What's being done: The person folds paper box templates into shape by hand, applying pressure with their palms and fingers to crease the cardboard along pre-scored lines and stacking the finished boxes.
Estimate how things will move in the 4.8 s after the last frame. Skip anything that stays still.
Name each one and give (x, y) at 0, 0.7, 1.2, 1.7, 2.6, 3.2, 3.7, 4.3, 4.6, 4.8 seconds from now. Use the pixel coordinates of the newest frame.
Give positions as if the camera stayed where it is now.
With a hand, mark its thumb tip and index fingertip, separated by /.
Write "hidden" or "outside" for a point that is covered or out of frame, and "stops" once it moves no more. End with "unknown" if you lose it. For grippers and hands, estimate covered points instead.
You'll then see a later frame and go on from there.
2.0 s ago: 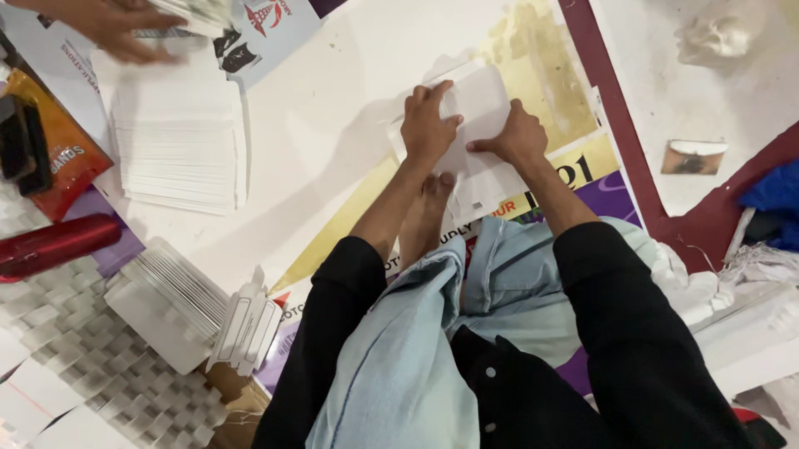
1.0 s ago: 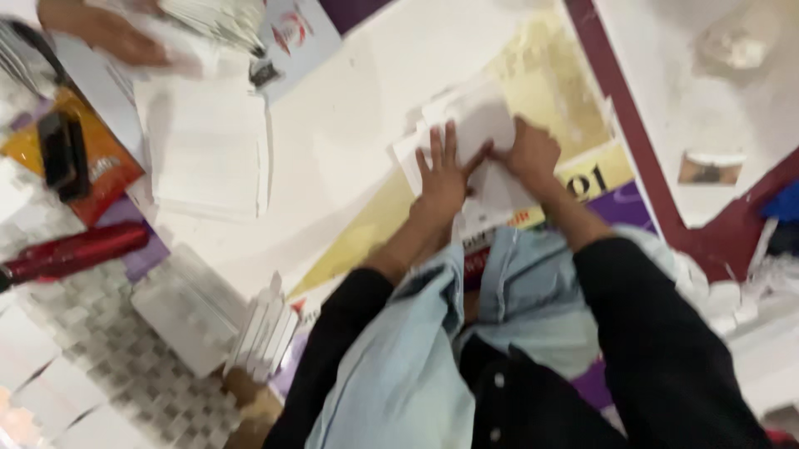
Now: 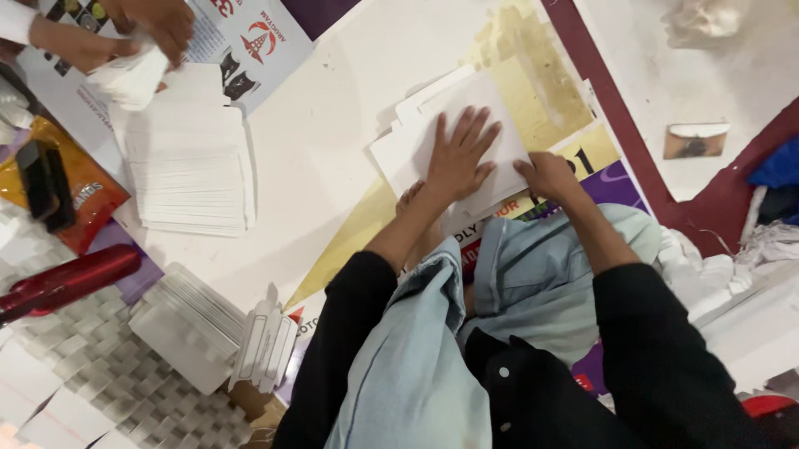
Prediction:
left hand: (493, 165)/(497, 123) (503, 150)/(508, 109) (475, 186)/(467, 141) (469, 193)/(467, 170) (466, 192)/(458, 177) (418, 172)/(392, 133) (416, 172)/(390, 133) (405, 161)/(390, 141) (403, 168)/(392, 143) (400, 167)/(391, 145)
right hand: (513, 159)/(523, 167) (513, 153)/(522, 146) (488, 149)/(498, 145) (463, 170)/(474, 120) (496, 146)/(481, 141) (481, 139)/(480, 137) (450, 165)/(469, 156) (454, 178)/(469, 178) (459, 175)/(471, 173) (473, 179)/(472, 180)

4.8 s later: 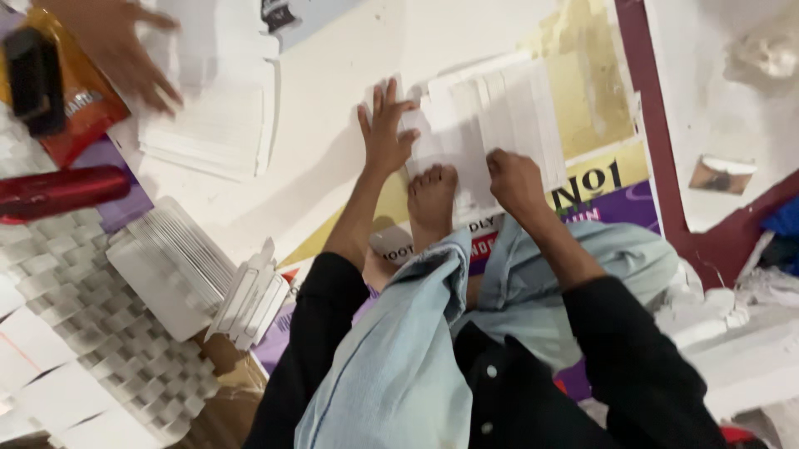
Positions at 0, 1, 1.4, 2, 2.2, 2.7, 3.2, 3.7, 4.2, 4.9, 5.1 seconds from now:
stack of white box templates: (482, 132) (481, 129) (479, 126) (478, 129) (486, 131) (480, 131) (484, 126) (479, 128) (470, 121) (474, 118) (471, 126)
left hand: (418, 136)/(414, 111) (413, 133)/(411, 108) (409, 138)/(398, 131) (443, 148)/(449, 102) (473, 146)/(491, 102) (484, 143)/(492, 95) (483, 143)/(493, 95) (494, 142)/(509, 96) (502, 138)/(511, 89) (502, 141)/(514, 93) (463, 172)/(504, 127)
right hand: (493, 163)/(492, 165) (467, 173)/(474, 187) (469, 179)/(457, 119) (491, 163)/(494, 151) (480, 177)/(489, 185) (509, 164)/(507, 164) (486, 173)/(504, 181) (490, 173)/(504, 182) (507, 159)/(519, 164) (512, 143)/(532, 136) (521, 154)/(534, 149)

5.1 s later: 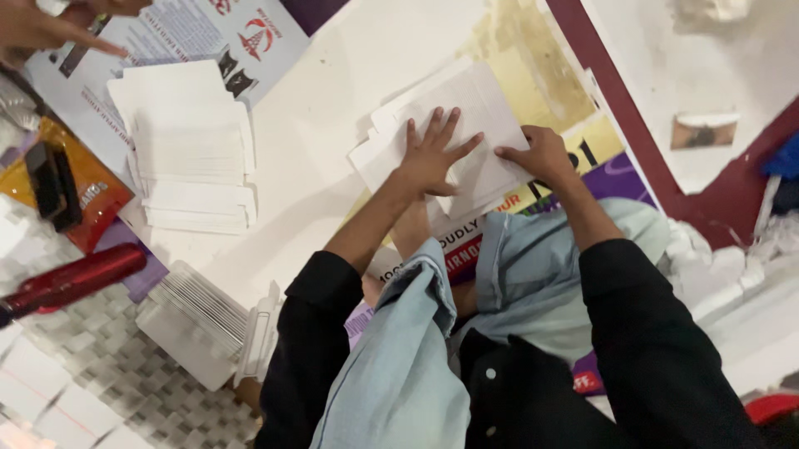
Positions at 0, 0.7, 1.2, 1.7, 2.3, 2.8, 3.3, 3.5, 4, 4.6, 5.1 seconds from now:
stack of white box templates: (447, 142) (462, 113) (461, 115) (468, 122) stops
small orange glue spreader card: (704, 131) (704, 131) (704, 131) (716, 131) (701, 139) (753, 61) (740, 45) (732, 52) (752, 17) (442, 104) (445, 108)
left hand: (447, 188)/(476, 137) (438, 157)/(492, 108) (436, 151)/(493, 108) (445, 163)/(497, 112) (493, 171)/(505, 113) (523, 185)/(536, 144) (522, 184)/(537, 145) (523, 182)/(538, 143) (529, 183)/(540, 142) (535, 203)/(552, 166) (541, 205)/(550, 168)
right hand: (500, 159)/(513, 151) (531, 136)/(536, 148) (535, 135)/(538, 148) (671, 144)/(705, 140) (693, 153)/(715, 151) (766, 61)/(758, 71) (746, 49)/(742, 53) (749, 52)/(744, 53) (754, 29)/(759, 34) (462, 99)/(465, 92) (452, 110)/(459, 106)

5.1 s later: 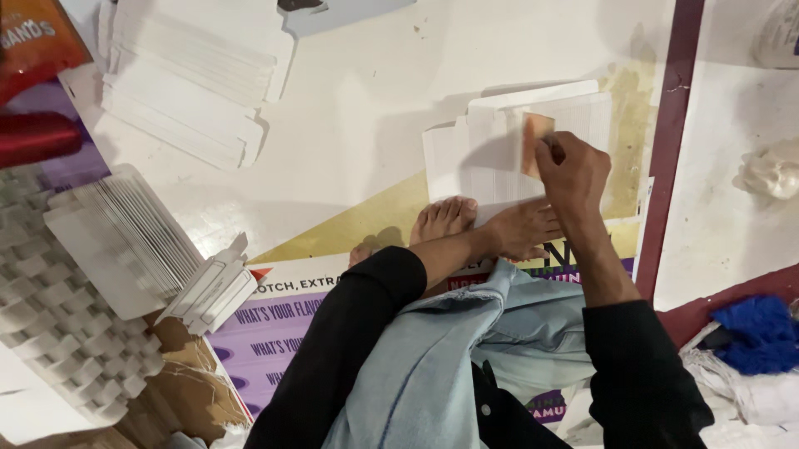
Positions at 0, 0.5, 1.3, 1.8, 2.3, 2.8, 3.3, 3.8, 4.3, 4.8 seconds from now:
small orange glue spreader card: (538, 143) (522, 150) (630, 147) (543, 152) (589, 136) (561, 169) (521, 177) (548, 170) (578, 187) (577, 161)
left hand: (545, 258)/(568, 229) (548, 263)/(574, 229) (542, 266)/(577, 232) (546, 265)/(579, 230) (541, 266)/(579, 232) (552, 276)/(583, 231) (547, 282)/(574, 246) (545, 281)/(576, 240) (548, 283)/(577, 238) (538, 287)/(570, 243)
right hand: (534, 143)/(540, 142) (528, 145)/(533, 145) (636, 141)/(636, 140) (544, 149)/(550, 152) (589, 133)/(595, 130) (575, 168)/(579, 166) (529, 175)/(536, 172) (553, 165)/(560, 165) (595, 178)/(600, 188) (578, 160)/(583, 158)

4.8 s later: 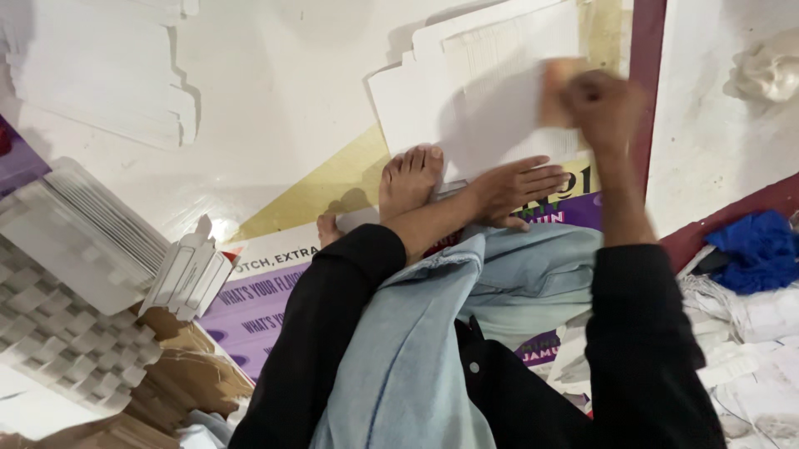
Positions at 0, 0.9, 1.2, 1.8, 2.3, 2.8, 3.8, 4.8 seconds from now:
small orange glue spreader card: (562, 92) (552, 128) (529, 129) (502, 138) (548, 123) (645, 99) (675, 120) (672, 191)
left hand: (527, 234)/(559, 184) (509, 234)/(538, 213) (513, 239)/(546, 212) (518, 235)/(542, 209) (514, 237)/(541, 209) (515, 237)/(542, 210) (514, 235)/(541, 210) (514, 229)/(542, 201)
right hand: (565, 91)/(570, 87) (556, 135)/(561, 132) (525, 129)/(531, 128) (505, 137)/(513, 133) (550, 119)/(558, 116) (639, 114)/(638, 115) (686, 141)/(692, 129) (545, 182)/(543, 138)

